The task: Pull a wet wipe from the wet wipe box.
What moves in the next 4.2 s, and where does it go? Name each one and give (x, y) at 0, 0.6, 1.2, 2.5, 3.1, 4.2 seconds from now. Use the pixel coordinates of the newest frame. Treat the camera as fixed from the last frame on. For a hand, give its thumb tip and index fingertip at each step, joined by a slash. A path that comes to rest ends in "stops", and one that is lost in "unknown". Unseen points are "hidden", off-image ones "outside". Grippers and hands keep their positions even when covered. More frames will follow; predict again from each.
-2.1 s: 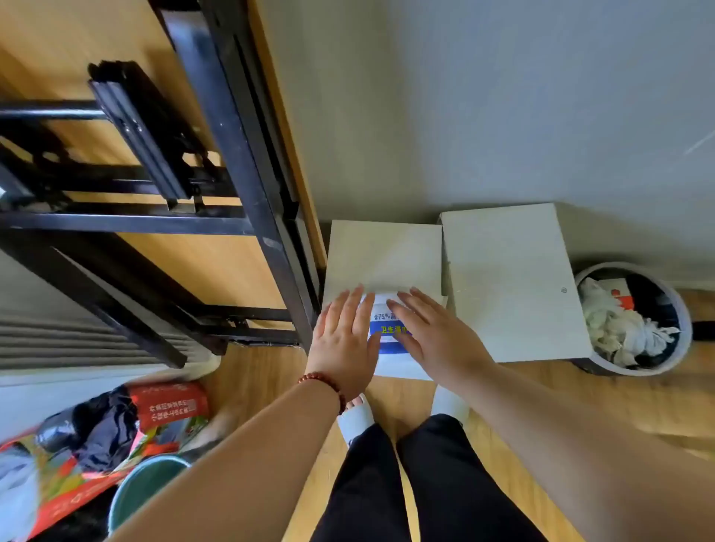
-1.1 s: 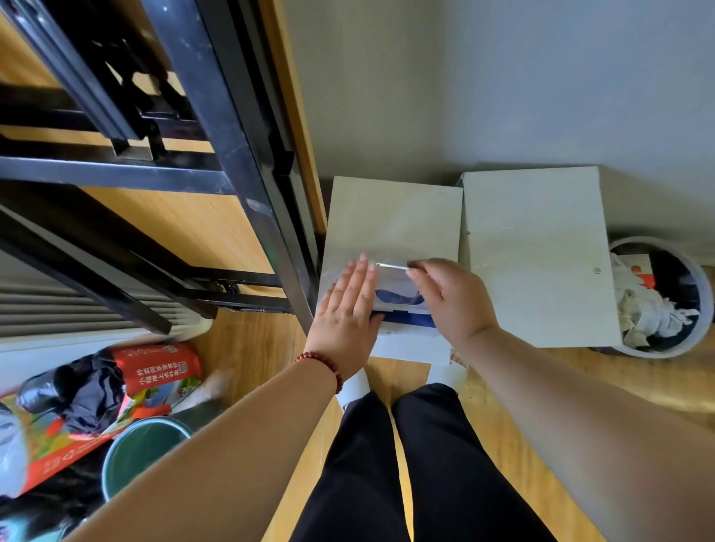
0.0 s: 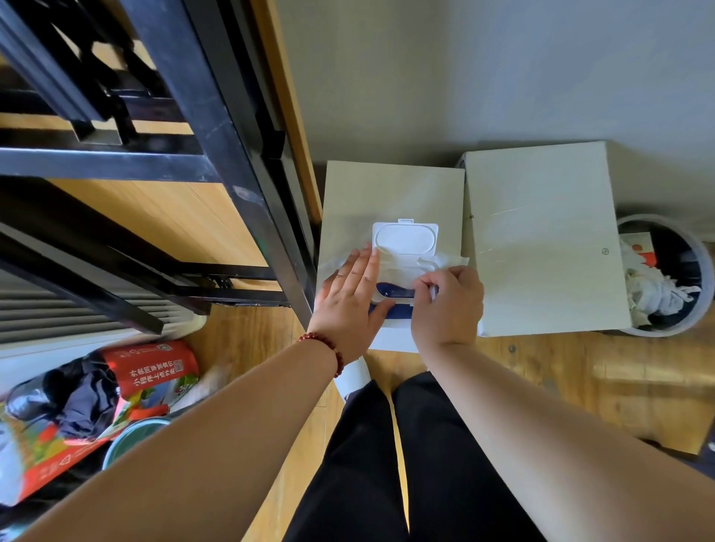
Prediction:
left hand: (388, 290)/(370, 241) (377, 289)/(367, 242) (384, 279)/(371, 244) (366, 282)/(371, 247) (364, 281)/(369, 245) (368, 294)/(381, 271)
right hand: (425, 281)/(420, 285) (422, 287)/(419, 287) (404, 320)/(398, 318) (414, 288)/(412, 287) (405, 288)/(404, 289) (398, 285)/(402, 289)

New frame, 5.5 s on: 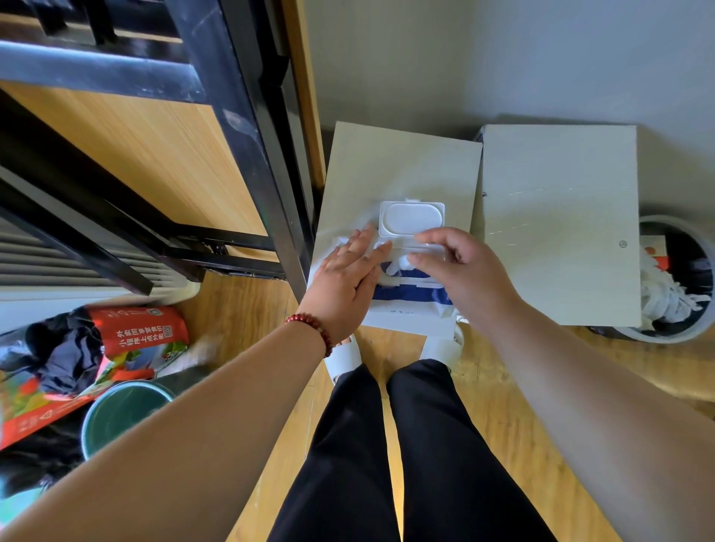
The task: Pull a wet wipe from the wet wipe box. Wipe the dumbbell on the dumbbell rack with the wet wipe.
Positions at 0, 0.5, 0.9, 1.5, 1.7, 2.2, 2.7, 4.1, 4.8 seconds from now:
white wet wipe: (404, 262) (407, 262) (442, 248) (463, 226) (449, 218) hidden hidden outside outside
left hand: (372, 261)/(387, 236) (375, 266)/(389, 244) (372, 266)/(389, 240) (368, 252)/(373, 224) (368, 242)/(362, 196) (426, 257)/(433, 182) (553, 332)/(553, 273) outside outside
right hand: (411, 253)/(414, 236) (414, 254)/(414, 255) (459, 224)/(460, 228) (472, 220)/(465, 210) (465, 222)/(464, 200) (497, 341)/(496, 257) (584, 396)/(597, 327) outside outside

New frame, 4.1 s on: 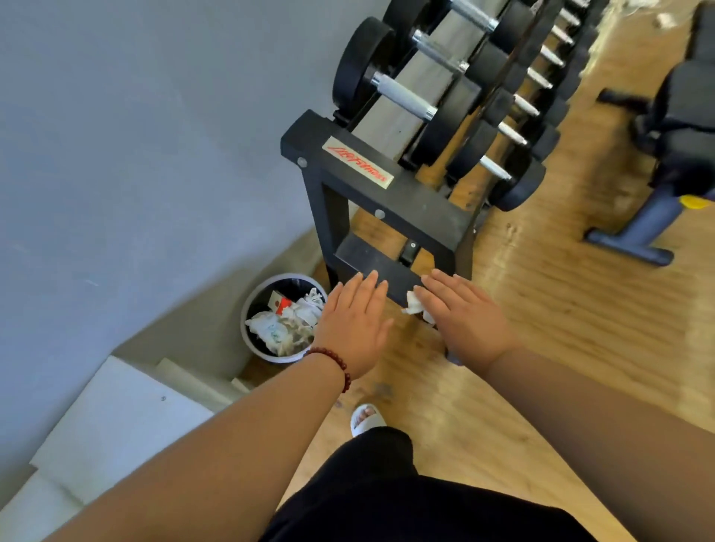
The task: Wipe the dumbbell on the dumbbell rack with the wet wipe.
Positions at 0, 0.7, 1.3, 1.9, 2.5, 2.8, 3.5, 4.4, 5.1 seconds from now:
white wet wipe: (417, 305) (446, 189) (479, 118) (455, 73) (397, 74) (388, 98) (388, 90) (405, 94) (403, 99)
left hand: (392, 310)/(383, 271) (433, 184)/(420, 153) (466, 114)/(438, 91) (434, 79)/(412, 58) (423, 61)/(389, 67) (421, 81)/(391, 89) (418, 89)/(390, 93) stops
right hand: (446, 330)/(426, 289) (469, 205)/(454, 170) (505, 135)/(484, 96) (474, 86)/(456, 50) (413, 74)/(393, 60) (403, 96)/(384, 84) (397, 87)/(382, 82) (412, 94)/(397, 89) (412, 94)/(395, 95)

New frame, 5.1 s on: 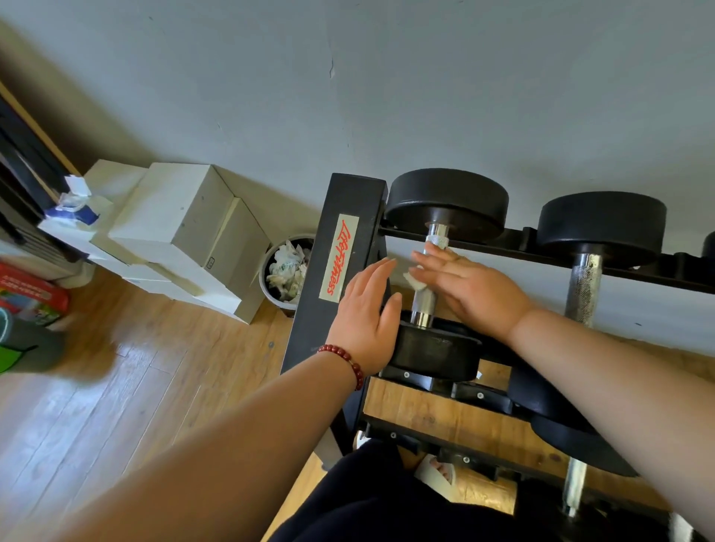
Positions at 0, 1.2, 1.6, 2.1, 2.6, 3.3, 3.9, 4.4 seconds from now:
white wet wipe: (414, 278) (432, 285) (439, 286) (427, 278) (428, 277) (433, 263) (424, 248) (419, 261)
left hand: (396, 292)/(393, 257) (420, 256)/(431, 247) (418, 260)/(416, 242) (419, 263)/(387, 223) (409, 261)/(416, 252) (418, 241)/(416, 241) (401, 270)/(409, 259) (393, 269)/(406, 263)
right hand: (434, 288)/(411, 266) (427, 258)/(417, 234) (428, 251)/(431, 225) (443, 246)/(448, 225) (435, 258)/(434, 250) (450, 247)/(457, 239) (435, 276)/(428, 244) (434, 288)/(421, 258)

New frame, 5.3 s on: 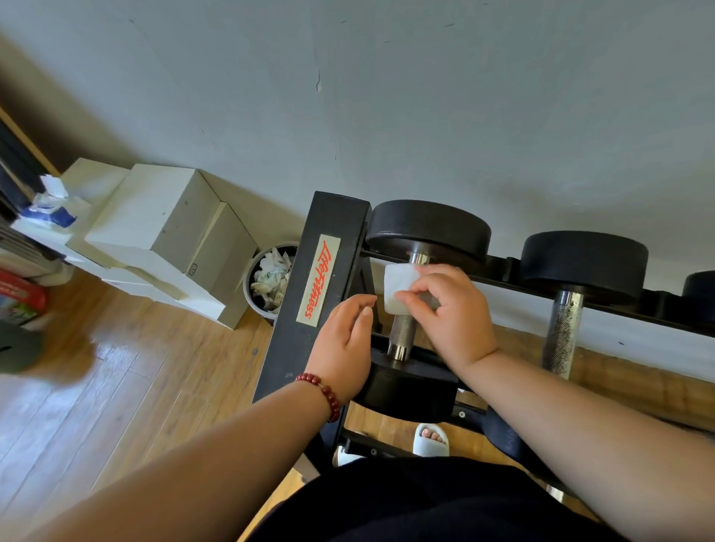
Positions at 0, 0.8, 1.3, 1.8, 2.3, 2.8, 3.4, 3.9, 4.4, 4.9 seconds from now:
white wet wipe: (402, 288) (409, 292) (410, 278) (410, 286) (409, 289) (411, 289) (410, 306) (409, 303) (407, 335) (405, 340)
left hand: (364, 307)/(380, 297) (366, 308)/(384, 302) (365, 308)/(383, 304) (363, 308)/(381, 300) (364, 309)/(381, 301) (364, 308)/(381, 302) (364, 309)/(381, 301) (363, 309)/(380, 301) (365, 310)/(376, 299) (367, 322)/(376, 308)
right hand: (398, 292)/(408, 292) (405, 273)/(410, 278) (404, 265)/(408, 271) (405, 265)/(406, 268) (396, 275)/(395, 278) (399, 274)/(402, 273) (389, 297)/(398, 287) (389, 298)/(396, 285) (387, 333)/(391, 316) (382, 344)/(389, 324)

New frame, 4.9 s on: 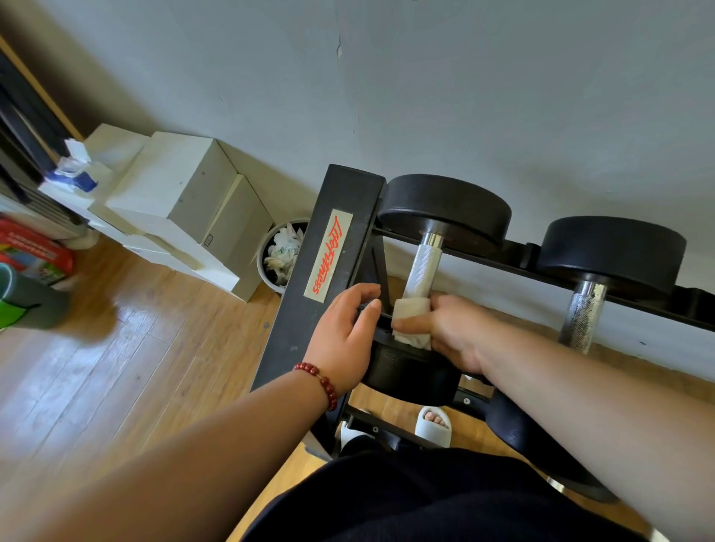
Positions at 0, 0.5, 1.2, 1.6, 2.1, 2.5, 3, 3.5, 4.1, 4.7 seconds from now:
white wet wipe: (411, 322) (409, 308) (412, 303) (409, 320) (413, 295) (416, 289) (423, 269) (424, 293) (412, 285) (410, 283)
left hand: (373, 300)/(384, 288) (372, 301)/(383, 287) (374, 302)/(385, 288) (376, 302)/(388, 289) (376, 303)/(387, 288) (378, 303)/(389, 287) (382, 284)/(389, 272) (419, 275)/(412, 263) (393, 266)/(394, 272) (404, 248)/(407, 242)
right hand: (388, 325)/(396, 304) (391, 302)/(396, 294) (392, 301)/(398, 289) (391, 318)/(390, 305) (397, 278)/(400, 273) (395, 279)/(402, 270) (409, 251)/(414, 250) (413, 272)/(412, 270) (429, 272)/(428, 274) (447, 279)/(447, 265)

